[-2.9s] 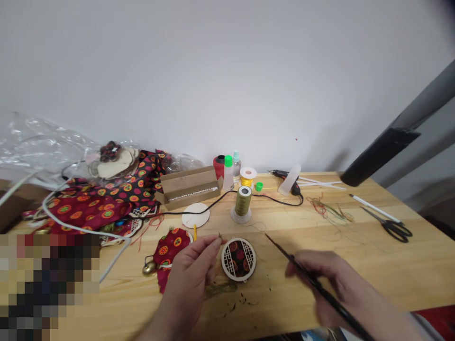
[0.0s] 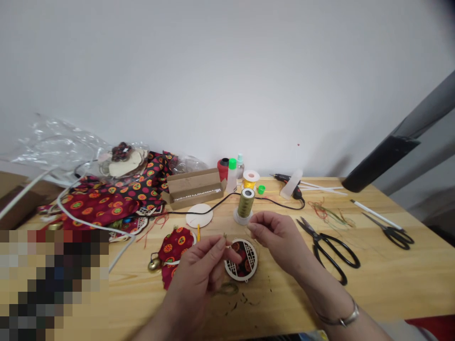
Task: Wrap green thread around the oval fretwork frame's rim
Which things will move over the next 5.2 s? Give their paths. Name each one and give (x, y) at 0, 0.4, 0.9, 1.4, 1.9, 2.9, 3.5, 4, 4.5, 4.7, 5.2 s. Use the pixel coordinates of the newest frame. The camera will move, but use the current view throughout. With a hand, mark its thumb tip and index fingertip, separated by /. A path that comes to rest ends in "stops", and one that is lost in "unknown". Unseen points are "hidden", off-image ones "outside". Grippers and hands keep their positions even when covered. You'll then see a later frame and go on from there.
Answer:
bundle of green thread: (224, 262) (229, 261) (223, 257) (224, 256) (232, 259) (224, 256) (224, 256) (223, 256) (232, 258) stops
left hand: (229, 240)/(233, 248) (236, 244)/(238, 249) (228, 237)/(231, 241) (228, 236)/(233, 242) (236, 235)/(243, 242) (228, 233)/(229, 240) (227, 234)/(229, 241) (230, 234)/(235, 241) (236, 241)/(240, 257) stops
right hand: (248, 225)/(249, 232) (250, 236)/(246, 242) (254, 249)/(248, 255) (282, 243)/(288, 257) (256, 257)/(260, 271) (251, 238)/(246, 240) (240, 247)/(237, 248) (246, 254)/(243, 266) (242, 243)/(236, 252) (244, 241)/(239, 249) (248, 234)/(239, 241)

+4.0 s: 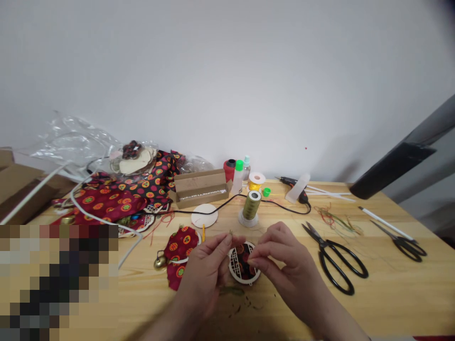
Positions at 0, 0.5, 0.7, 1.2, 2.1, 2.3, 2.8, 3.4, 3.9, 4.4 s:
bundle of green thread: (230, 258) (239, 260) (240, 260) (239, 259) (242, 263) (242, 262) (243, 257) stops
left hand: (237, 236)/(241, 243) (243, 244)/(246, 260) (243, 244)/(249, 261) (246, 245)/(248, 258) (250, 253)/(248, 273) (251, 253)/(249, 273) (245, 248)/(248, 265) (242, 244)/(254, 254) (249, 249)/(251, 264) (251, 250)/(253, 263)
right hand: (253, 257)/(250, 269) (249, 246)/(243, 254) (251, 244)/(246, 252) (255, 237)/(246, 243) (247, 256)/(241, 248) (246, 253)/(244, 251) (249, 244)/(254, 251) (252, 239)/(257, 246) (252, 240)/(256, 247) (251, 247)/(246, 231)

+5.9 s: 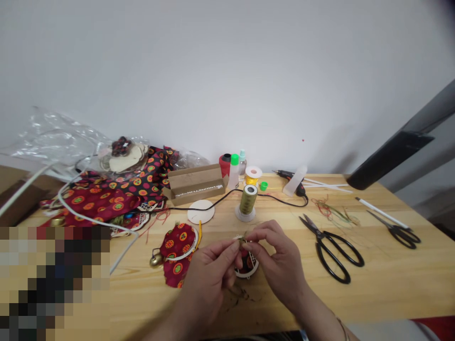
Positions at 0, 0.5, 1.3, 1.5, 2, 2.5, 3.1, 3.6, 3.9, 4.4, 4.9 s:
left hand: (242, 242)/(244, 257) (242, 244)/(246, 258) (246, 249)/(248, 264) (244, 252)/(252, 257) (246, 254)/(254, 257) (243, 244)/(246, 259) (242, 244)/(246, 259) (244, 247)/(247, 264) (245, 245)/(246, 259) (249, 254)/(245, 280) (250, 249)/(252, 271)
right hand: (249, 241)/(247, 244) (252, 237)/(251, 248) (257, 236)/(251, 236) (250, 242)/(245, 242) (251, 239)/(250, 252) (263, 229)/(259, 231) (253, 239)/(251, 246) (256, 235)/(256, 245) (257, 233)/(250, 229) (244, 257)/(237, 247) (245, 243)/(250, 253)

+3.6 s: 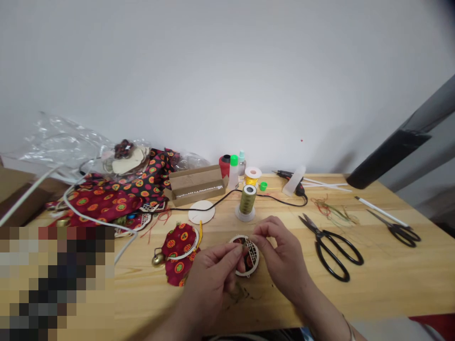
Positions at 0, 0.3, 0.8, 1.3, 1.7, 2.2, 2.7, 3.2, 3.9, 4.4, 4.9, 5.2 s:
bundle of green thread: (242, 246) (240, 244) (243, 252) (242, 248) (242, 250) (237, 242) (240, 246) (232, 237) (225, 237) (226, 239) (228, 238) (240, 246)
left hand: (243, 246)/(246, 262) (243, 243)/(245, 257) (248, 251)/(244, 277) (248, 247)/(250, 268) (250, 255)/(254, 271) (238, 247)/(246, 251) (242, 250)/(250, 253) (233, 238)/(235, 233) (220, 229)/(225, 230) (195, 218)/(193, 226) (203, 237)/(207, 245) (219, 260)/(224, 272)
right hand: (254, 234)/(254, 243) (255, 232)/(249, 228) (243, 254)/(237, 245) (244, 241)/(249, 251) (242, 244)/(249, 253) (251, 231)/(238, 232) (243, 235)/(246, 250) (239, 241)/(228, 221) (237, 240)/(233, 253) (256, 223)/(259, 235) (264, 215)/(268, 227) (259, 225)/(262, 235)

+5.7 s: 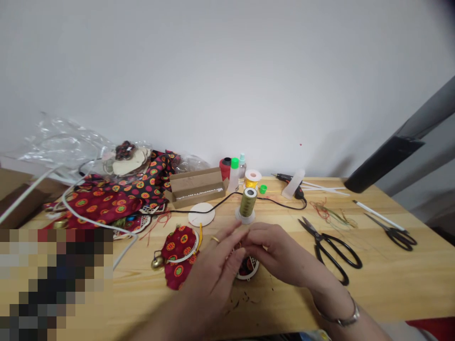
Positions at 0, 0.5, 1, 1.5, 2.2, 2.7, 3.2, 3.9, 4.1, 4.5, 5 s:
left hand: (239, 253)/(248, 232) (246, 259)/(256, 239) (246, 255)/(255, 250) (247, 254)/(254, 252) (242, 250)/(247, 247) (242, 255)/(249, 251) (241, 258)/(249, 257) (234, 237)/(243, 229) (241, 244)/(248, 235) (248, 249)/(253, 243) (247, 248)/(251, 256)
right hand: (245, 247)/(244, 260) (246, 250)/(246, 264) (251, 241)/(254, 251) (249, 243)/(251, 253) (239, 257)/(232, 260) (240, 246)/(238, 253) (243, 240)/(247, 253) (241, 250)/(247, 263) (241, 251)/(245, 263) (242, 249)/(246, 263) (243, 244)/(242, 249)

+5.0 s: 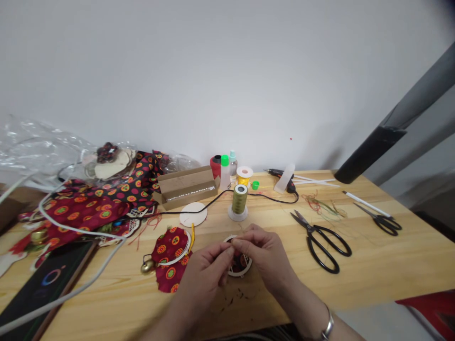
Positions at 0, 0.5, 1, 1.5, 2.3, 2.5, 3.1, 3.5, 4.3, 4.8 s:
large black scissors: (321, 240) (309, 229) (316, 239) (285, 273) (253, 275) (253, 274) (254, 272) (255, 275) (307, 242) (292, 226)
bundle of green thread: (232, 244) (223, 263) (222, 263) (219, 265) (223, 248) (223, 249) (224, 254) (221, 261) (218, 268) (220, 268)
left hand: (238, 246)/(243, 253) (232, 241)/(236, 245) (231, 241)/(234, 244) (228, 238)/(232, 243) (231, 247)/(240, 247) (232, 246)/(241, 248) (231, 248)/(241, 244) (230, 244)/(237, 248) (221, 240)/(225, 246) (223, 240)/(228, 248)
right hand: (233, 241)/(233, 247) (307, 232)/(308, 229) (325, 246)/(320, 233) (277, 288)/(275, 278) (246, 290)/(246, 273) (247, 287)/(247, 274) (246, 284)/(248, 281) (246, 294)/(255, 292) (307, 246)/(308, 251) (288, 238)/(283, 242)

